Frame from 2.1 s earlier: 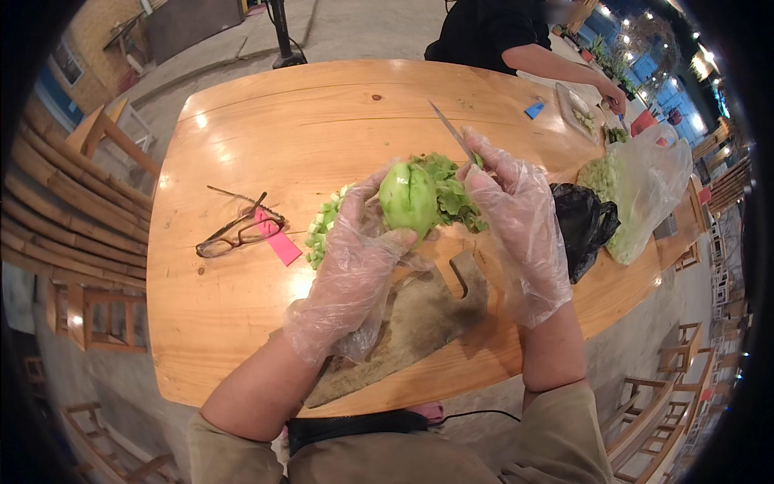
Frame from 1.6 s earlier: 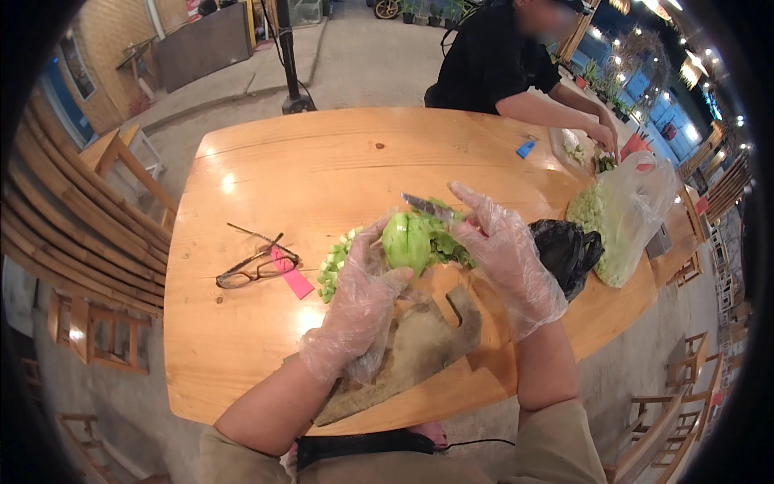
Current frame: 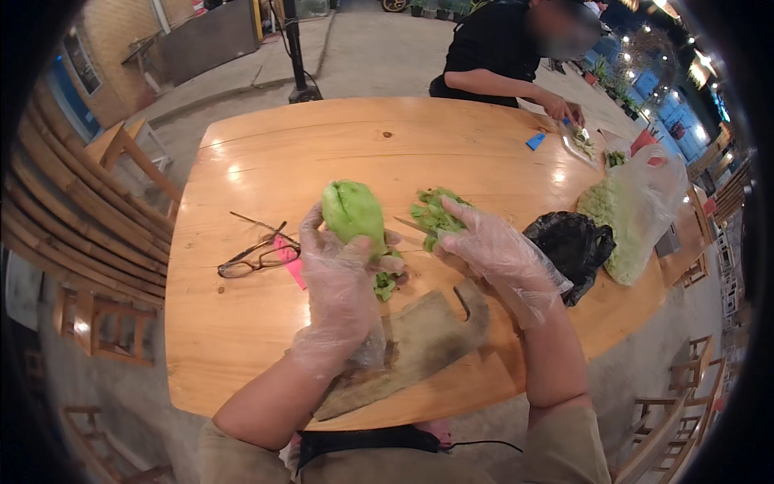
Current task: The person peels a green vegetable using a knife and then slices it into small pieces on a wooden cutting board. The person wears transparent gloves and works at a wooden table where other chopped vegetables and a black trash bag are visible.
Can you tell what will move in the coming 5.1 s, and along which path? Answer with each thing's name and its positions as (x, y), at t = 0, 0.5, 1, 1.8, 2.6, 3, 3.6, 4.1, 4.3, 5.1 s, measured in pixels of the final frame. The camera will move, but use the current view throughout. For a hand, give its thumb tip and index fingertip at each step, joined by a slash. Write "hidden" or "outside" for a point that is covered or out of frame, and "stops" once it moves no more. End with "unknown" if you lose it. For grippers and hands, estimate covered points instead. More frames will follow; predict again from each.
peeled green chayote: (353, 215) (350, 215) (345, 212) (350, 214) (363, 220) (374, 221) (396, 236) (399, 247) (409, 254) (375, 352)
knife with pink handle: (433, 234) (493, 208) (494, 212) (471, 211) (489, 194) (506, 191) (497, 189) (485, 183) (485, 186) (538, 321)
left hand: (368, 235)/(333, 200) (364, 233)/(328, 196) (360, 225)/(324, 188) (365, 237)/(326, 193) (377, 246)/(342, 203) (394, 247)/(355, 203) (370, 260)/(406, 200) (378, 264)/(410, 204) (389, 269)/(421, 205) (393, 368)/(362, 324)
right hand: (448, 244)/(450, 208) (491, 228)/(489, 209) (510, 234)/(510, 240) (469, 258)/(483, 238) (479, 227)/(492, 225) (481, 216)/(507, 222) (467, 206)/(486, 219) (474, 206)/(487, 210) (477, 205)/(490, 207) (506, 345)/(517, 350)

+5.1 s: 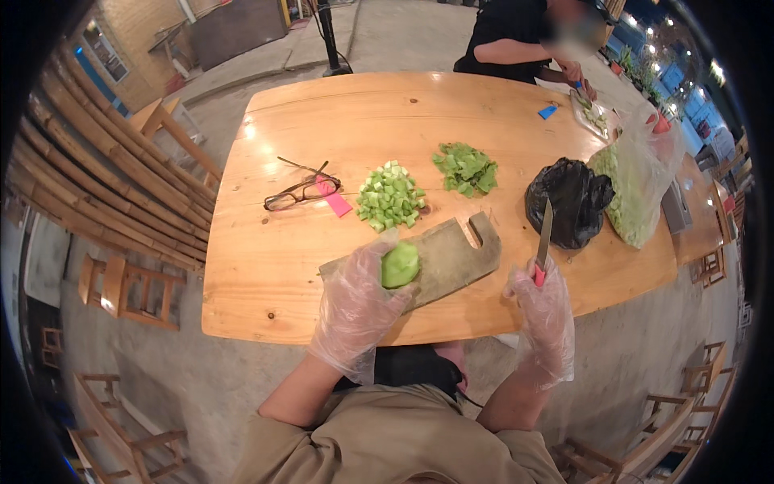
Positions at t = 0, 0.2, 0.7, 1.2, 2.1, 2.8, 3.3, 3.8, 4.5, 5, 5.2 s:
knife with pink handle: (543, 248) (545, 236) (552, 252) (526, 254) (550, 244) (539, 250) (547, 254) (542, 249) stops
left hand: (414, 288)/(389, 241) (413, 294)/(390, 239) (324, 280)/(309, 228) (348, 277)/(338, 227) (238, 236)/(182, 197) (229, 201)/(198, 170) (243, 223)/(221, 181) (213, 173)/(202, 139) (230, 187)/(214, 151) (219, 164)/(204, 130) (212, 157)/(196, 126)
right hand: (515, 267)/(526, 278) (520, 253)/(529, 269) (526, 274)/(534, 290) (510, 280)/(513, 286) (543, 253)/(533, 261) (535, 260)/(523, 273) (539, 262)/(529, 273) (534, 262)/(524, 273) (526, 269)/(519, 277) stops

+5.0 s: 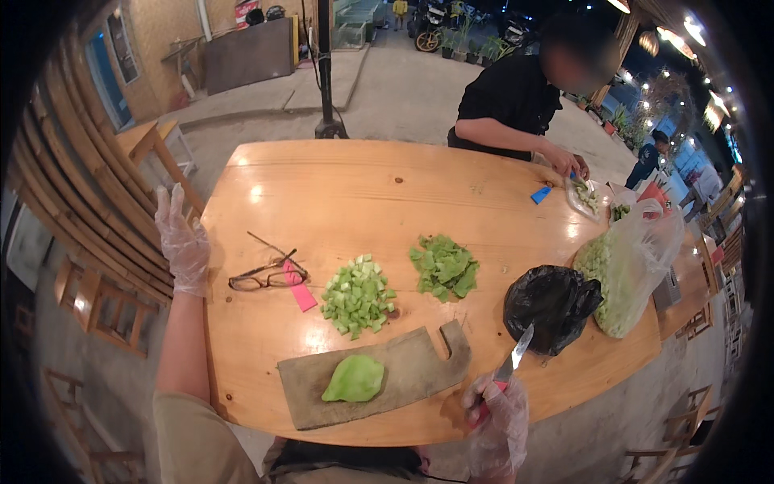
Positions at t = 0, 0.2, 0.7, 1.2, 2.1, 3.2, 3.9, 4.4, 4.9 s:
peeled green chayote: (354, 379) (354, 379) (354, 379) (354, 379) (354, 379) (365, 379) (366, 388) stops
knife with pink handle: (510, 364) (510, 364) (508, 358) (521, 358) (515, 366) (428, 393) (401, 400) stops
left hand: (193, 223)/(178, 187) (187, 212)/(172, 179) (182, 222)/(180, 196) (291, 147)/(294, 134) (191, 295)/(156, 263) (347, 402)/(347, 357) (360, 412)/(349, 373) (361, 416)/(348, 379) (353, 415)/(344, 379)
right hand: (491, 382)/(483, 387) (492, 383)/(484, 388) (497, 367)/(488, 374) (518, 356)/(506, 358) (499, 376)/(494, 381) (428, 421)/(431, 390) (416, 434)/(422, 409) (414, 442)/(422, 413) (409, 437)/(421, 409)

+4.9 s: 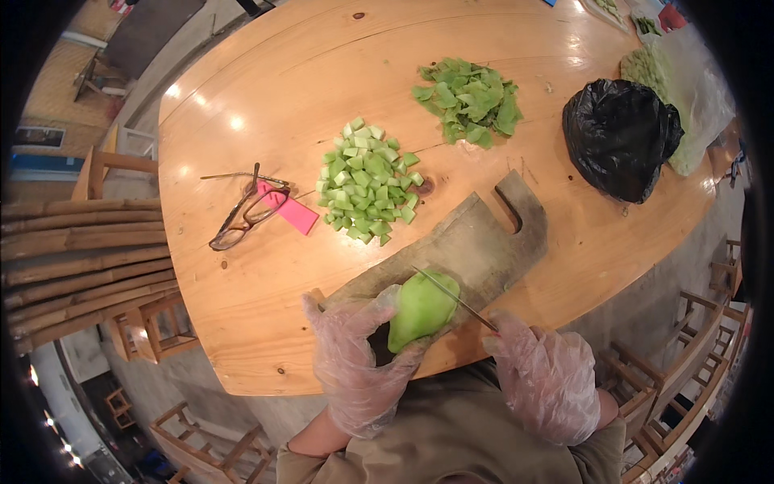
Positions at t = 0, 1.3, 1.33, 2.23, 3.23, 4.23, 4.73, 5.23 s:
peeled green chayote: (424, 307) (408, 302) (407, 302) (404, 299) (410, 298) (401, 287) (397, 284) (403, 289)
knife with pink handle: (469, 309) (432, 283) (431, 283) (459, 301) (457, 320) (430, 294) (423, 290) (434, 301)
left hand: (419, 337)/(391, 303) (412, 332)/(384, 286) (411, 331)/(382, 286) (408, 329)/(377, 287) (411, 331)/(385, 284) (407, 323)/(376, 278) (398, 315)/(373, 282) (401, 315)/(377, 292)
right hand: (492, 348)/(499, 312) (474, 337)/(468, 301) (474, 338)/(468, 303) (494, 345)/(493, 339) (480, 356)/(492, 351) (469, 348)/(475, 341) (460, 339)/(463, 328) (463, 345)/(468, 345)

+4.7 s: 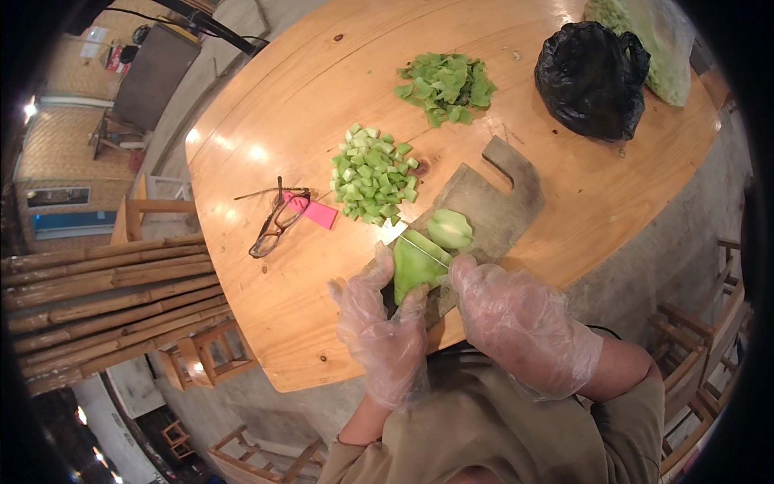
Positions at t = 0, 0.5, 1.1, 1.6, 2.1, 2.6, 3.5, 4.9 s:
peeled green chayote: (418, 263) (424, 267) (411, 254) (430, 270) (421, 267) (415, 278) (401, 301) (406, 298)
knife with pink handle: (435, 258) (452, 271) (428, 249) (446, 268) (440, 263) (447, 265) (439, 286) (485, 293)
left hand: (420, 289)/(391, 260) (423, 288)/(397, 268) (408, 279)/(386, 256) (420, 295)/(404, 280) (418, 289)/(398, 274) (407, 295)/(387, 275) (408, 314)/(381, 310) (417, 323)/(359, 275)
right hand: (478, 300)/(478, 287) (486, 309)/(490, 308) (462, 286)/(462, 275) (477, 307)/(479, 299) (477, 311)/(478, 293) (483, 308)/(490, 302) (471, 323)/(472, 315) (504, 321)/(505, 302)

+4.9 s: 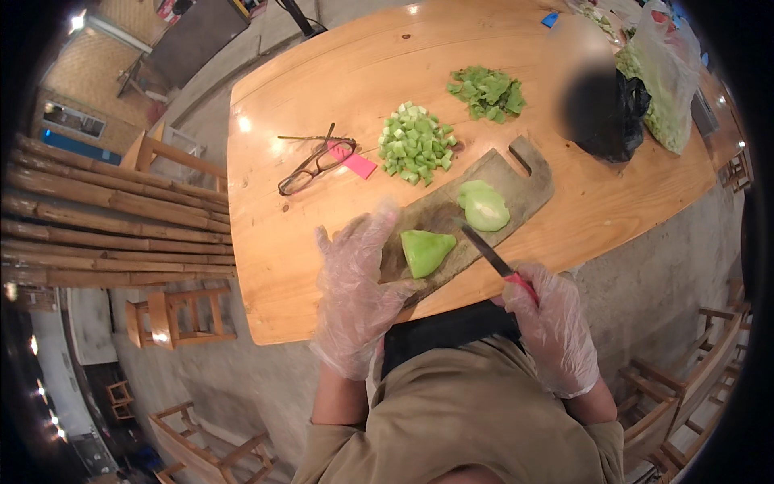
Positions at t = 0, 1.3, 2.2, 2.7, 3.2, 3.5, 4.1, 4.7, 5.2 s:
knife with pink handle: (496, 261) (479, 259) (504, 245) (506, 248) (512, 242) (514, 257) (502, 258) (527, 211) (552, 228)
left hand: (429, 281)/(389, 218) (432, 284)/(402, 245) (365, 411)/(355, 406) (375, 395)/(371, 393) (375, 394)/(372, 394) (374, 390)/(372, 391) (377, 375)/(376, 380) (369, 312)/(367, 317) (380, 319)/(379, 325)
right hand: (512, 287)/(512, 275) (497, 283)/(500, 266) (521, 274)/(518, 250) (524, 272)/(520, 251) (531, 270)/(529, 248) (534, 282)/(532, 262) (519, 280)/(519, 260) (525, 235)/(530, 221) (536, 238)/(541, 233)

